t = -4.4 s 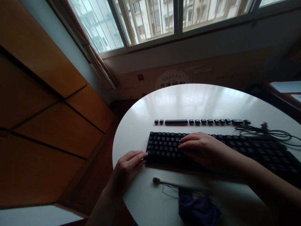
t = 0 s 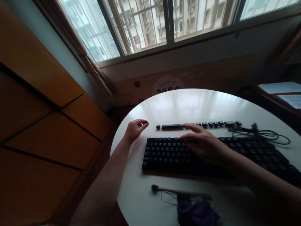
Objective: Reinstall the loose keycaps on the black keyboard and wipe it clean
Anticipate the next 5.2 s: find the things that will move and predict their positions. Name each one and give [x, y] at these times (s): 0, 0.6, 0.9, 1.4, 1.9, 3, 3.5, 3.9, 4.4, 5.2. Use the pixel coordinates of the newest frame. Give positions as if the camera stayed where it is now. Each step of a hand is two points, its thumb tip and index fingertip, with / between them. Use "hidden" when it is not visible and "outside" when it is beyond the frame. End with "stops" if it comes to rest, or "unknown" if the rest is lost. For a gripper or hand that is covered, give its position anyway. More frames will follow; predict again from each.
black Windows keycap: [146, 125] [149, 166] stops
left hand: [149, 125]/[148, 124] [149, 168]/[151, 164] [150, 167]/[152, 163] [149, 168]/[154, 163] [150, 168]/[155, 162] [148, 167]/[153, 161] [150, 171]/[154, 162] [151, 182]/[152, 158] [151, 183]/[151, 153] [157, 129]/[158, 125]
right hand: [187, 143]/[179, 142] [186, 148]/[176, 146] [186, 148]/[177, 146] [185, 151]/[177, 149] [185, 150]/[177, 148] [184, 151]/[177, 149] [184, 150]/[177, 149] [186, 148]/[178, 147] [186, 146]/[179, 145] [185, 145]/[178, 145]

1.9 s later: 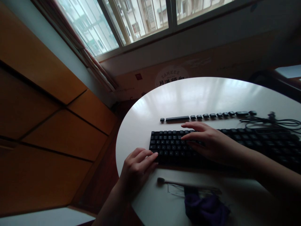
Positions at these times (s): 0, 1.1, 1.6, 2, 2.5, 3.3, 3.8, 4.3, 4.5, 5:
black Alt keycap: [162, 120] [162, 120] [162, 120] [162, 120] [162, 120] [162, 120] [161, 116] [185, 132] [186, 135] [177, 154]
left hand: [154, 161]/[159, 155] [153, 160]/[157, 154] [154, 163]/[159, 154] [156, 174]/[156, 152] [156, 175]/[155, 147] [161, 122]/[162, 118] [161, 119]/[163, 118] [183, 140]/[185, 130] [183, 141]/[183, 136] [158, 120]/[151, 126]
right hand: [191, 143]/[182, 141] [190, 144]/[182, 142] [190, 143]/[182, 142] [192, 141]/[183, 139] [192, 139]/[184, 138] [190, 137]/[183, 138] [189, 139]/[181, 139] [188, 140]/[184, 135] [188, 141]/[186, 140] [178, 156]/[173, 154]

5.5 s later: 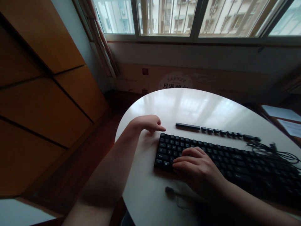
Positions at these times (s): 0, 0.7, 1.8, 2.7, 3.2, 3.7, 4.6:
black spacebar keycap: [188, 127] [188, 127] [188, 127] [186, 125] [204, 163] [199, 172] [199, 172]
left hand: [166, 131]/[155, 131] [166, 132]/[157, 133] [165, 129]/[156, 131] [164, 129]/[156, 130] [166, 129]/[157, 131] [168, 130]/[159, 132] [172, 131]/[163, 132]
right hand: [176, 168]/[174, 169] [178, 168]/[174, 170] [182, 175]/[174, 165] [188, 126]/[186, 128] [212, 168]/[202, 163] [209, 180]/[197, 173] [207, 179]/[198, 173]

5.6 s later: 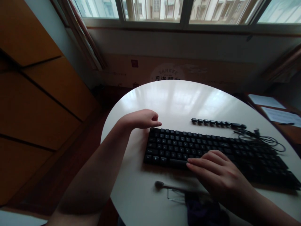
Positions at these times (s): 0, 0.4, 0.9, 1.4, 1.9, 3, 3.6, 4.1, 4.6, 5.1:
black spacebar keycap: [188, 164] [187, 164] [188, 164] [187, 164] [188, 165] [196, 159] [191, 160] [190, 163] stops
left hand: [161, 126]/[153, 127] [161, 126]/[153, 127] [162, 128]/[154, 128] [176, 160]/[184, 134] [177, 165]/[187, 133] [183, 156]/[188, 156] [176, 158]/[179, 159] [176, 160]/[176, 161] [178, 150]/[171, 148] [173, 155]/[169, 150]
right hand: [197, 170]/[187, 166] [195, 171]/[186, 166] [196, 171]/[186, 167] [198, 171]/[187, 168] [200, 168]/[188, 167] [203, 168]/[197, 160] [205, 167]/[195, 163] [203, 167]/[194, 168] [212, 161]/[202, 159] [212, 163]/[204, 168]

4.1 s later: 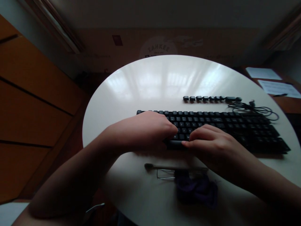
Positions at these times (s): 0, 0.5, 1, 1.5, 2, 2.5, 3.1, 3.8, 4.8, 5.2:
small black keycap: [186, 99] [186, 99] [186, 99] [186, 99] [186, 99] [186, 99] [180, 92] [200, 142] [197, 144] [198, 144]
left hand: [162, 142]/[162, 144] [164, 133]/[156, 131] [159, 138]/[154, 133] [161, 103]/[143, 106] [165, 109]/[154, 110] [190, 152]/[200, 130] [193, 153]/[200, 129] [189, 148]/[199, 125] [180, 117]/[184, 109] [180, 118]/[183, 110]
right hand: [191, 146]/[183, 148] [200, 139]/[190, 138] [201, 141]/[192, 147] [196, 142]/[180, 144] [202, 132]/[189, 133] [192, 96]/[187, 93] [182, 96]/[179, 94] [204, 144]/[200, 142] [204, 145]/[196, 143] [203, 146]/[195, 142]

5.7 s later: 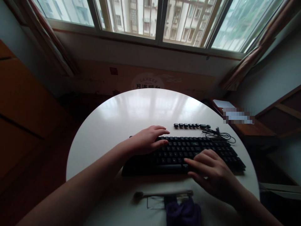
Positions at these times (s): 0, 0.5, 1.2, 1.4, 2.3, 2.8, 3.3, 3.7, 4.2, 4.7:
small black keycap: [176, 126] [176, 126] [176, 126] [175, 125] [196, 165] [193, 166] [192, 166] [192, 167] [192, 166] hidden
left hand: [167, 141]/[170, 134] [150, 118]/[150, 121] [146, 121]/[146, 124] [146, 122]/[146, 124] [149, 125]/[149, 126] [149, 126]/[149, 127] [150, 127]/[150, 128] [150, 127]/[150, 128] [156, 135]/[158, 133] [187, 182]/[193, 161]
right hand: [191, 173]/[185, 163] [190, 172]/[186, 169] [180, 125]/[179, 125] [176, 127]/[174, 125] [200, 172]/[197, 173] [196, 169]/[191, 169] [196, 169]/[191, 169] [198, 174]/[189, 169] [203, 182]/[192, 167] [198, 137]/[193, 130]

